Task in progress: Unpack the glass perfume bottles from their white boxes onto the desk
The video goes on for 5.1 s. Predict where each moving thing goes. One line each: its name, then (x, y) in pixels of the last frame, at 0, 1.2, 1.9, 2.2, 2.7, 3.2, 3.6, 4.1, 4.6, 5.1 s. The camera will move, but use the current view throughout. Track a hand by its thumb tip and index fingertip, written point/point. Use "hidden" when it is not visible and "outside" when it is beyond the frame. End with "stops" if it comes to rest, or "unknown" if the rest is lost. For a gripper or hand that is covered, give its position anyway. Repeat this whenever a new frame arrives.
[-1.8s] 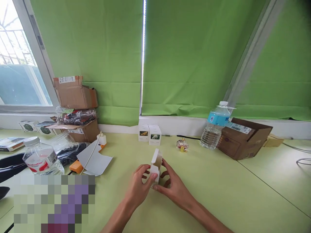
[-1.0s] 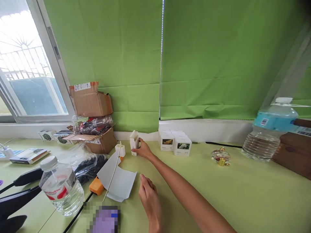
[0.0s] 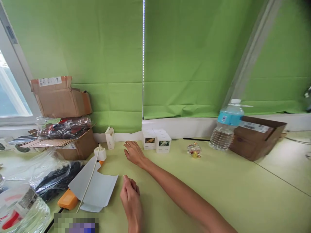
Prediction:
white perfume box with green flower picture: (163, 143) (183, 198) (194, 216) (200, 223) (195, 212) (205, 227) outside (200, 221) (205, 226) (199, 219)
left hand: (127, 175)/(134, 191) (168, 188)/(165, 186) outside/(191, 201) outside/(198, 203) (206, 231)/(183, 196) (210, 226)/(195, 200) (202, 224)/(191, 200) (200, 224)/(197, 204) (198, 227)/(190, 218) (194, 226)/(182, 206)
right hand: (126, 151)/(123, 147) (199, 203)/(185, 190) (215, 220)/(193, 201) outside/(199, 211) (226, 219)/(205, 198) (227, 199)/(211, 188) outside/(213, 198) outside/(223, 228) (248, 224)/(234, 228) (239, 224)/outside

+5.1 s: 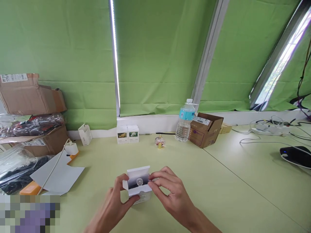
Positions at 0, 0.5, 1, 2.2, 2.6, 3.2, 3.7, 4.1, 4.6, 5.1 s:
white perfume box with green flower picture: (138, 188) (140, 187) (139, 187) (144, 186) (144, 185) (143, 182) (142, 186) (140, 185) (136, 182) (127, 176)
white cardboard insert: (138, 186) (143, 193) (141, 193) hidden hidden hidden (152, 188) (153, 185) (151, 182) (147, 174)
silver and clear perfume cap: (139, 181) (144, 183) (143, 182) hidden hidden hidden (155, 186) (157, 183) (160, 179) (163, 172)
left hand: (133, 193)/(128, 180) (130, 195)/(132, 172) (129, 196)/(129, 174) (129, 197)/(135, 181) (130, 196)/(135, 181) (126, 192)/(134, 177) (134, 193)/(143, 177) (130, 191)/(140, 175) (128, 187)/(136, 172) (123, 183)/(128, 169)
right hand: (153, 183)/(151, 191) (151, 183)/(143, 181) (150, 185)/(149, 188) (148, 191)/(140, 185) (148, 190)/(140, 187) (152, 187)/(148, 187) (152, 190)/(148, 189) (153, 186)/(150, 190) (156, 183)/(154, 186) (161, 175)/(159, 178)

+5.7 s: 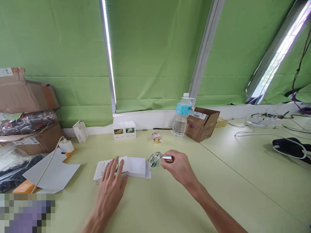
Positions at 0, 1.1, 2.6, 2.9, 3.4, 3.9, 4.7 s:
round glass perfume bottle with white flower label: (155, 160) (140, 179) (137, 176) (134, 174) (134, 175) (144, 171) (163, 152)
silver and clear perfume cap: (167, 158) (160, 172) (156, 182) stops
small silver spray nozzle: hidden hidden (150, 172) (145, 188) stops
left hand: (126, 176)/(124, 161) (140, 184)/(141, 181) (138, 183)/(139, 180) (136, 180)/(134, 181) (135, 180)/(135, 181) (138, 183)/(138, 173) (134, 180)/(136, 181)
right hand: (165, 160)/(166, 164) (159, 173)/(158, 171) (152, 173)/(148, 173) (147, 190)/(146, 194) (149, 177)/(145, 176) (149, 175)/(147, 166) (166, 155)/(166, 150)

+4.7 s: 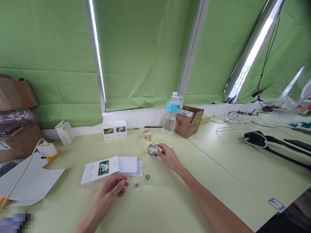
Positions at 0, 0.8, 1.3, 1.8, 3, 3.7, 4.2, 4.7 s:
round glass perfume bottle with white flower label: (154, 150) (152, 142) (150, 138) hidden hidden hidden (150, 134) (147, 134)
right hand: (157, 152)/(156, 147) (156, 143)/(154, 139) (153, 139)/(151, 135) unknown

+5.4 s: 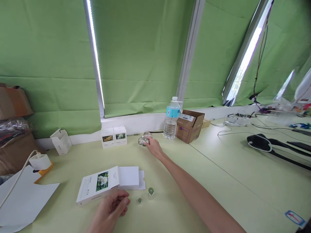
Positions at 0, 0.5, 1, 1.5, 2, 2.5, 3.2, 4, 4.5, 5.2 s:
round glass perfume bottle with white flower label: (143, 140) (150, 142) stops
silver and clear perfume cap: (151, 192) (151, 192) (151, 192) (151, 192) (151, 157) (150, 152) (149, 144) stops
small silver spray nozzle: (139, 201) (139, 201) (139, 201) (139, 201) (139, 201) (139, 201) (152, 167) (156, 152) stops
right hand: (145, 143)/(146, 140) (152, 142)/(152, 139) (152, 142)/(153, 139) (149, 180)/(147, 173) (151, 161)/(149, 159) (152, 158)/(151, 158) (155, 172)/(152, 172) (157, 156)/(154, 153) stops

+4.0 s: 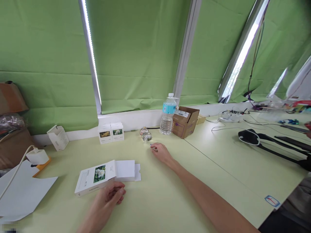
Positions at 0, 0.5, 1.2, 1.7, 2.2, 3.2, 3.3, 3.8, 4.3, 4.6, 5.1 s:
white cardboard insert: (127, 170) (127, 170) (127, 170) (127, 170) (127, 170) (126, 170) (126, 167) (137, 147) (127, 163) (128, 167) (118, 163)
left hand: (125, 188)/(126, 189) (125, 188)/(126, 189) (126, 187)/(126, 188) (125, 189)/(125, 189) (126, 188)/(126, 190) (121, 184)/(122, 187) (120, 184)/(122, 187) (113, 180)/(115, 178) (99, 175)/(111, 170) (109, 178)/(111, 169) (107, 183)/(104, 165)
right hand: (153, 150)/(150, 148) (154, 151)/(150, 147) (155, 150)/(152, 147) (155, 148)/(151, 148) (151, 152)/(149, 147) (136, 166)/(133, 173) (137, 162)/(135, 169) (146, 149)/(147, 140) (139, 160)/(135, 159) (142, 157)/(140, 166) (137, 161)/(131, 156)

